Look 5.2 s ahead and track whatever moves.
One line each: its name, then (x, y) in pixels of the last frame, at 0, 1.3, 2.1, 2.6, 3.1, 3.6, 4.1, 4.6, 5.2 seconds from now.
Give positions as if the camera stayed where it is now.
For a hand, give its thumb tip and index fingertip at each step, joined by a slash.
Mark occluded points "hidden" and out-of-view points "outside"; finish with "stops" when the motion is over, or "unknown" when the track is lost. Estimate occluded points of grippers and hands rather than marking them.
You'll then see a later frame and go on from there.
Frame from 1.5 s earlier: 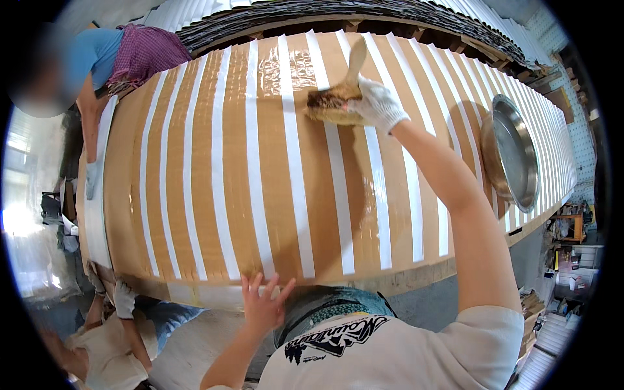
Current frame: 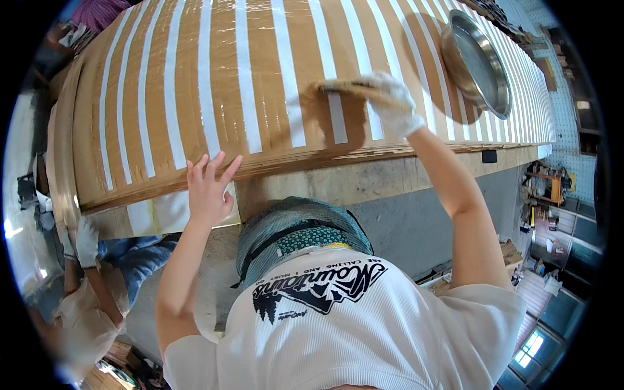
wide wooden-handled paste brush: (359, 91) outside outside outside outside outside outside outside outside
left hand: (224, 193)/(240, 160) (205, 203)/(217, 175) (208, 219)/(221, 193) (212, 217)/(222, 185) (221, 210)/(227, 186) (227, 210)/(231, 184) (231, 206)/(231, 185) (227, 211)/(225, 192) (217, 209)/(217, 192)
right hand: (365, 87)/(357, 81) outside outside outside outside outside outside outside outside

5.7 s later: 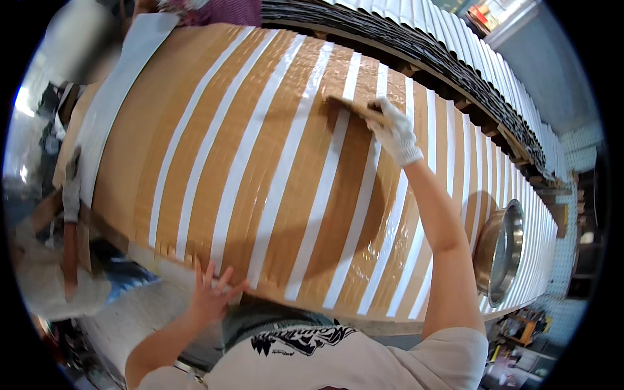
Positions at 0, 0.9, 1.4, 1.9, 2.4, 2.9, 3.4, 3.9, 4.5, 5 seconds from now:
wide wooden-handled paste brush: (357, 109) (242, 257) (283, 286) (354, 309) (382, 308) (346, 76) (350, 64) (459, 129) (372, 112) (393, 129)
left hand: (226, 305)/(248, 285) (201, 270)/(199, 253) (203, 268)/(199, 248) (198, 272)/(196, 250) (203, 286)/(201, 266) (219, 279)/(212, 265) (210, 288)/(206, 277) (213, 281)/(206, 268) (212, 279)/(203, 264) (214, 275)/(206, 262)
right hand: (369, 120)/(371, 108) (259, 265)/(249, 250) (303, 287)/(290, 273) (357, 310)/(354, 299) (384, 310)/(385, 298) (332, 74)/(347, 81) (350, 63)/(362, 68) (457, 116)/(456, 122) (372, 108)/(379, 115) (387, 134)/(388, 139)

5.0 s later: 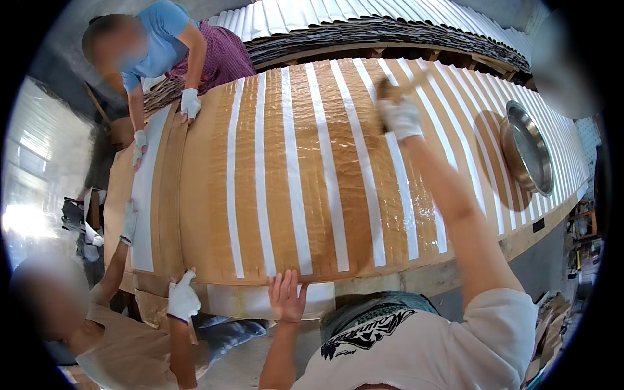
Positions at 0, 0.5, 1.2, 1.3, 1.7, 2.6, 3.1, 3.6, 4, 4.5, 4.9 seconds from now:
wide wooden-handled paste brush: (390, 99) (383, 129) (291, 181) (302, 182) (465, 183) (347, 251) (374, 212) (437, 199) (490, 194) (456, 239) (538, 232)
left hand: (305, 285)/(295, 274) (303, 285)/(292, 271) (297, 287)/(293, 269) (296, 290)/(293, 270) (297, 297)/(297, 276) (285, 296)/(277, 278) (283, 284)/(279, 269) (342, 288)/(343, 268) (358, 287)/(360, 264) (350, 334)/(337, 325) (346, 327)/(335, 326)
right hand: (388, 105)/(391, 109) (378, 135)/(385, 135) (300, 187)/(310, 184) (309, 190)/(319, 188) (455, 177)/(464, 176) (343, 257)/(338, 247) (378, 221)/(388, 218) (440, 207)/(444, 204) (483, 196)/(486, 196) (466, 231)/(458, 222) (534, 249)/(536, 236)

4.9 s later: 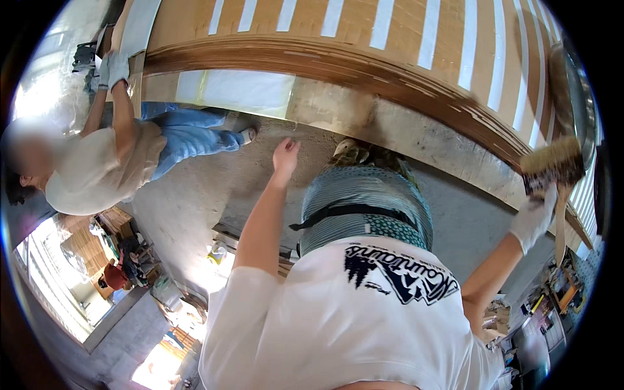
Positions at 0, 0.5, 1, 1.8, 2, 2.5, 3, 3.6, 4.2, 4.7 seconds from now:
wide wooden-handled paste brush: (554, 175) (521, 254) (504, 244) (500, 239) (497, 257) (474, 266) (535, 254) (591, 145) (582, 97) hidden
round stainless steel basin: (571, 97) (571, 97) (571, 97) (571, 97) (571, 97) (571, 97) (571, 97) (571, 97) (567, 70) hidden
left hand: (299, 144)/(291, 141) (329, 133)/(331, 134) (328, 121)/(319, 110) (350, 94)/(356, 89) (420, 66)/(420, 59) (512, 177)/(506, 178) unknown
right hand: (541, 192)/(550, 181) (516, 264)/(519, 255) (503, 259)/(507, 248) (501, 254)/(502, 243) (496, 262)/(497, 259) (471, 270)/(472, 269) (532, 265)/(530, 260) unknown

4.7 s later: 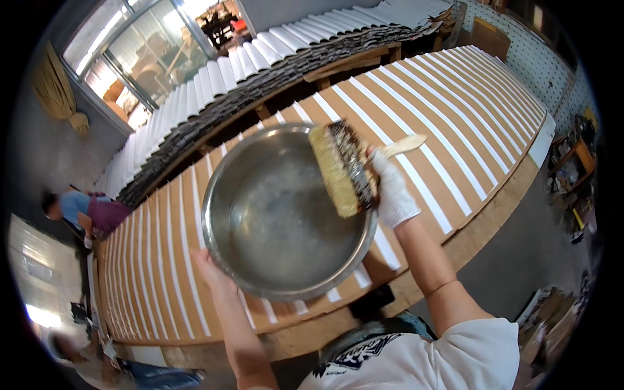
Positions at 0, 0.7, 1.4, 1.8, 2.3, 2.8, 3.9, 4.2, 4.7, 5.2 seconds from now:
wide wooden-handled paste brush: (353, 166) (431, 119) (434, 139) (402, 150) (188, 274) (146, 325) (127, 236) (124, 269) (135, 336) (143, 336)
round stainless steel basin: (290, 211) (404, 177) stops
left hand: (188, 251)/(213, 240) (298, 199)/(309, 200) (290, 362)/(292, 358) outside outside outside (181, 388)/(177, 382) outside/(176, 380) (175, 388)/(165, 375) (165, 380)/(154, 369)
right hand: (370, 148)/(352, 149) (440, 108)/(435, 120) (433, 125)/(430, 125) (412, 132)/(404, 137) (179, 265)/(181, 266) (144, 329)/(151, 321) (128, 239)/(128, 230) (129, 272)/(124, 265) (141, 342)/(134, 336) (152, 343)/(147, 337)

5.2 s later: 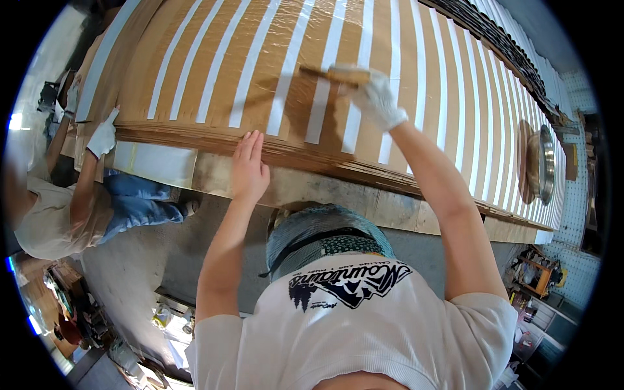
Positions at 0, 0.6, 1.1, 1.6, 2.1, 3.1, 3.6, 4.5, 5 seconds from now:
wide wooden-handled paste brush: (331, 75) (364, 103) (370, 26) outside (379, 132) (389, 156) (392, 27) outside outside
left hand: (258, 162)/(261, 134) (288, 166)/(308, 142) (289, 179)/(306, 158) (286, 188)/(297, 176) (289, 175)/(306, 153) (286, 170)/(309, 144) (286, 183)/(303, 159) (285, 186)/(301, 175) (293, 195)/(301, 182)
right hand: (344, 92)/(338, 81) (370, 121)/(366, 109) (374, 35)/(384, 31) outside (390, 131)/(383, 116) (400, 159)/(396, 143) (396, 35)/(410, 30) outside outside

